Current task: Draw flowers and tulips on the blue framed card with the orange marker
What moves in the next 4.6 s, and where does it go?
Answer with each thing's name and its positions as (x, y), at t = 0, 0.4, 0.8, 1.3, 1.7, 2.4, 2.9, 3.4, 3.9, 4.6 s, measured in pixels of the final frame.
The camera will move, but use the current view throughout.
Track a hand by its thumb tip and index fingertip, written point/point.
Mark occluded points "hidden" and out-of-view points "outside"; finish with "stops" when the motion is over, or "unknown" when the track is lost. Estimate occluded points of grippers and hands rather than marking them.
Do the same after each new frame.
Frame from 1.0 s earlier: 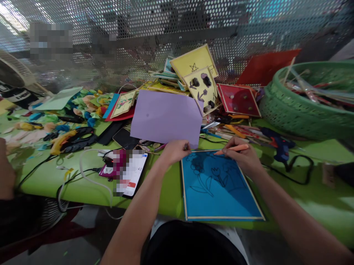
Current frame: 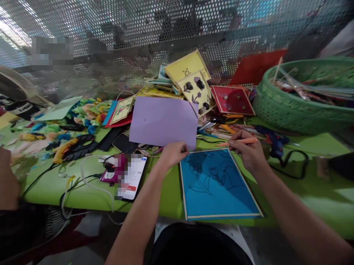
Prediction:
orange marker: (240, 142) (238, 143) (225, 149) (224, 150) (224, 150) (224, 150) (232, 146) (241, 139) (248, 136) (255, 136)
left hand: (187, 154)/(187, 153) (185, 150)/(183, 151) (182, 154)/(180, 154) (182, 154)/(180, 154) (182, 154)/(180, 154) (182, 154)/(180, 154) (182, 153)/(180, 153) (186, 153)/(183, 151) stops
right hand: (227, 142)/(231, 143) (224, 143)/(229, 144) (214, 150)/(220, 151) (212, 151)/(219, 151) (212, 151)/(218, 152) (213, 151)/(219, 152) (219, 146)/(225, 147) (228, 138)/(234, 141) (236, 130)/(231, 132) (243, 128)/(234, 132)

